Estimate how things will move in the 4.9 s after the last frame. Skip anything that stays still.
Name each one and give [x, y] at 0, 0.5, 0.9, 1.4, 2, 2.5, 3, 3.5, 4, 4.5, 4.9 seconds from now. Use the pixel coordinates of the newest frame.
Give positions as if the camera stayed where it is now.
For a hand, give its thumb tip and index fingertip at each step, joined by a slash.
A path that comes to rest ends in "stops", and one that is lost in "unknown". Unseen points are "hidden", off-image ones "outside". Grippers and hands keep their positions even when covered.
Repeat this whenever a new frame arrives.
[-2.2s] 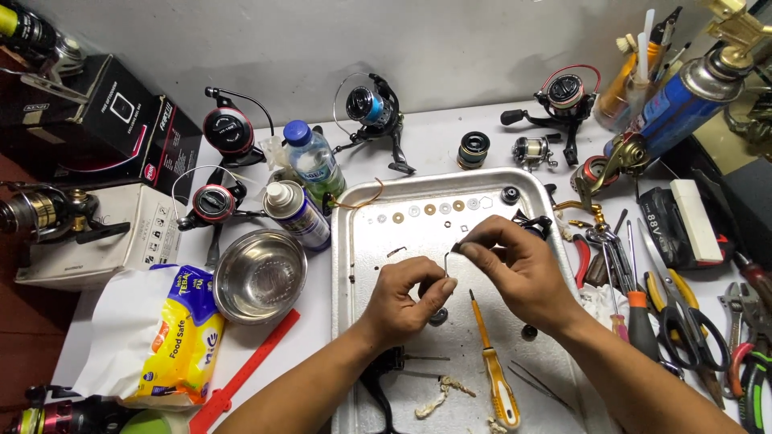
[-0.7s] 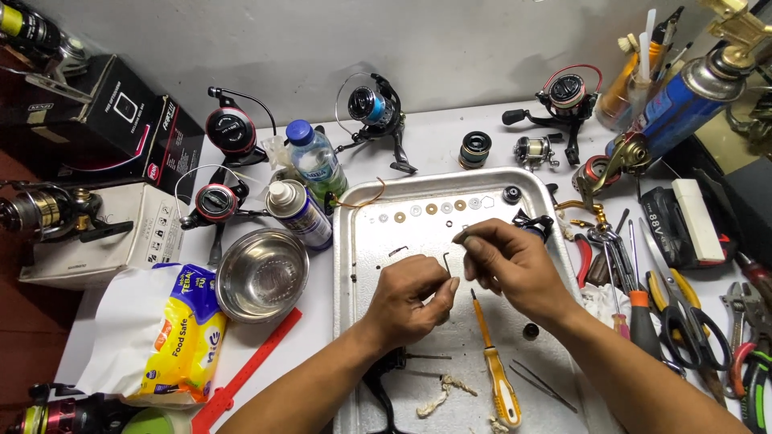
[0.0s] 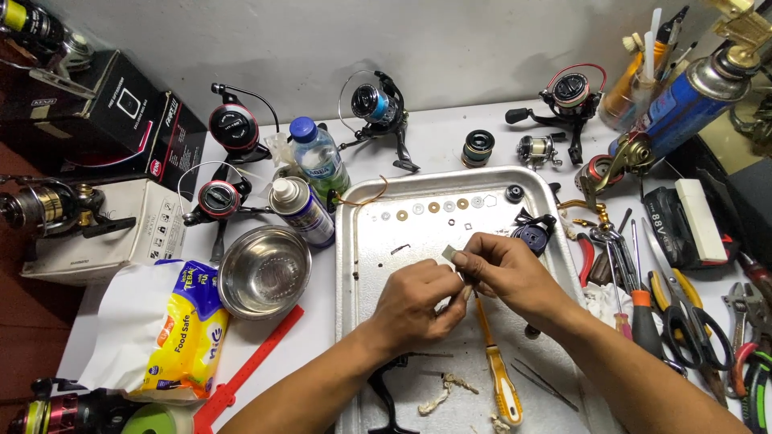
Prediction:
small bent metal wire: [460, 275] [464, 274] [467, 274] [451, 255] [455, 255] [464, 269] hidden hidden hidden hidden hidden
dark sandpaper strip: [454, 254] [456, 256] [462, 250] [462, 262] [464, 249] [463, 246] [457, 248] [461, 248] [461, 248] [465, 244] [467, 271]
left hand: [468, 294]/[450, 304] [467, 286]/[448, 297] [468, 283]/[463, 283] [447, 256]/[444, 254] [454, 258]/[450, 254] [461, 275]/[460, 267] [464, 284]/[463, 278] [459, 275]/[459, 271] [455, 272]/[456, 270] [460, 275]/[460, 269] [461, 278]/[462, 275]
right hand: [454, 253]/[457, 270] [455, 256]/[454, 264] [460, 240]/[471, 267] [457, 258]/[454, 259] [464, 249]/[463, 244] [461, 249]/[460, 260] [459, 250]/[466, 276] [455, 248]/[457, 270] [451, 248]/[452, 271] [449, 247]/[455, 279] [459, 244]/[459, 278]

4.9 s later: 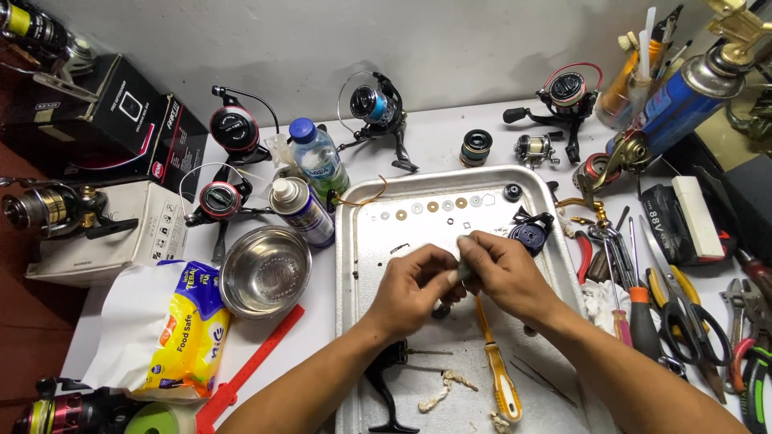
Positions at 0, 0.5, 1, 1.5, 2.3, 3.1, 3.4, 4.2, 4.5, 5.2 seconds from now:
dark sandpaper strip: [464, 268] [463, 257] [465, 271] [471, 248] [464, 264] [455, 286] [453, 298] [466, 287] stops
left hand: [459, 275]/[460, 272] [459, 275]/[460, 273] [460, 280]/[468, 280] [449, 264]/[455, 258] [454, 275]/[463, 275] [461, 291]/[471, 291] [464, 298]/[472, 301] [464, 300]/[470, 300] [459, 298]/[466, 299] [461, 294]/[468, 295]
right hand: [457, 241]/[457, 275] [463, 250]/[473, 278] [460, 258]/[471, 291] [469, 243]/[463, 245] [456, 258]/[453, 255] [456, 286]/[457, 283] [455, 297]/[456, 292] [466, 302]/[459, 292] [465, 303]/[459, 291] [466, 295]/[462, 283]

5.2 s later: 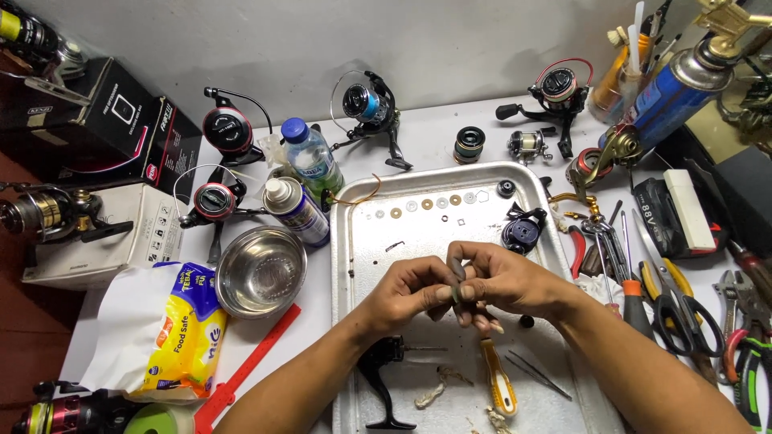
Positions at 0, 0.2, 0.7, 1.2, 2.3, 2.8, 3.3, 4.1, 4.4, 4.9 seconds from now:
small bent metal wire: hidden [445, 260] [437, 244] hidden [437, 252] [440, 253] hidden hidden [436, 254] [433, 252]
dark sandpaper strip: [457, 287] [458, 246] [451, 236] [445, 237] [443, 243] [445, 238] [436, 248] [436, 250] [441, 241] [440, 239]
left hand: [454, 291]/[462, 292] [438, 260]/[446, 259] [438, 251]/[441, 252] [449, 263]/[446, 258] [428, 245]/[434, 251] [437, 251]/[443, 261] [431, 249]/[438, 255] [424, 246]/[433, 252] [430, 249]/[436, 260] [428, 249]/[432, 261]
right hand: [459, 292]/[456, 281] [464, 247]/[460, 239] [457, 239]/[459, 232] [445, 248]/[445, 249] [445, 254]/[446, 262] [451, 249]/[460, 266] [444, 260]/[447, 273] [429, 258]/[430, 268] [444, 250]/[445, 267] [445, 247]/[437, 256]

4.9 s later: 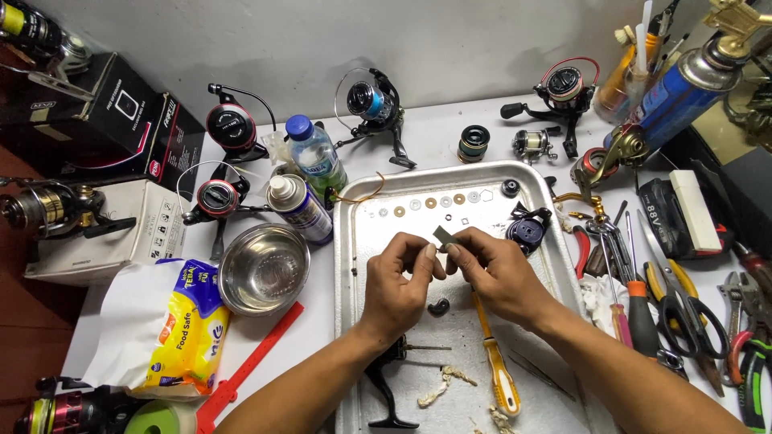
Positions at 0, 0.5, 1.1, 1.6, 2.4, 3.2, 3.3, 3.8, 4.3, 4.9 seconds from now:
dark sandpaper strip: [444, 237] [448, 237] [447, 244] [453, 235] [454, 253] [452, 244] stops
left hand: [432, 247]/[437, 259] [430, 245]/[434, 257] [437, 251]/[442, 262] [418, 238]/[422, 250] [447, 264]/[446, 267] [449, 260]/[454, 268] stops
right hand: [449, 245]/[441, 255] [453, 241]/[452, 248] [447, 248]/[447, 256] [459, 238]/[449, 242] [452, 254]/[454, 267] [454, 246]/[451, 255] stops

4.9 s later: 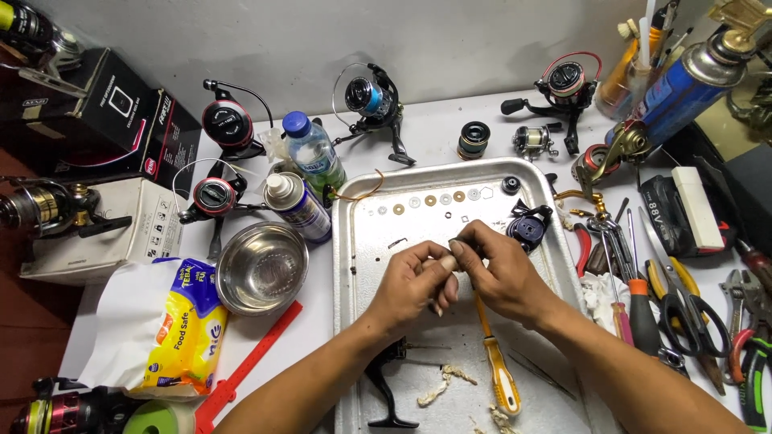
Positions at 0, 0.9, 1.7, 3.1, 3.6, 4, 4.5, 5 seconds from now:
small bent metal wire: hidden hidden [458, 254] [437, 229] [440, 242] [442, 246] hidden hidden
crumpled stained tissue wad: [502, 422] [502, 422] [502, 422] [502, 422] [502, 422] [486, 429] [467, 246] [471, 264]
left hand: [454, 258]/[456, 263] [455, 260]/[458, 266] [456, 260]/[460, 270] [436, 237]/[439, 242] [438, 252]/[440, 257] [442, 257]/[444, 264] [450, 257]/[453, 264] [465, 283]/[460, 291]
right hand: [455, 243]/[456, 255] [457, 243]/[457, 254] [483, 220]/[471, 240] [468, 249]/[460, 236] [511, 337]/[496, 304] outside [465, 254]/[460, 257] [471, 270]/[467, 273]

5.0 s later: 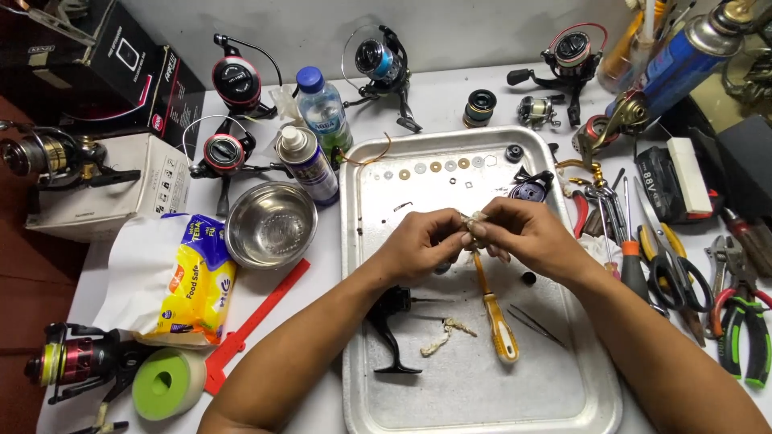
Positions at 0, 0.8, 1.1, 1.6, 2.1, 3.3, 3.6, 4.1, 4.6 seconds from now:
crumpled stained tissue wad: [472, 230] [468, 224] [475, 234] [467, 223] [478, 236] [470, 237] [476, 242] [475, 248] [465, 271]
left hand: [471, 238]/[466, 246] [472, 242]/[467, 249] [473, 239]/[475, 245] [464, 220]/[464, 220] [477, 245]/[467, 236] [471, 231]/[474, 228] [473, 236]/[474, 236] [469, 233]/[472, 238] [465, 238]/[475, 244]

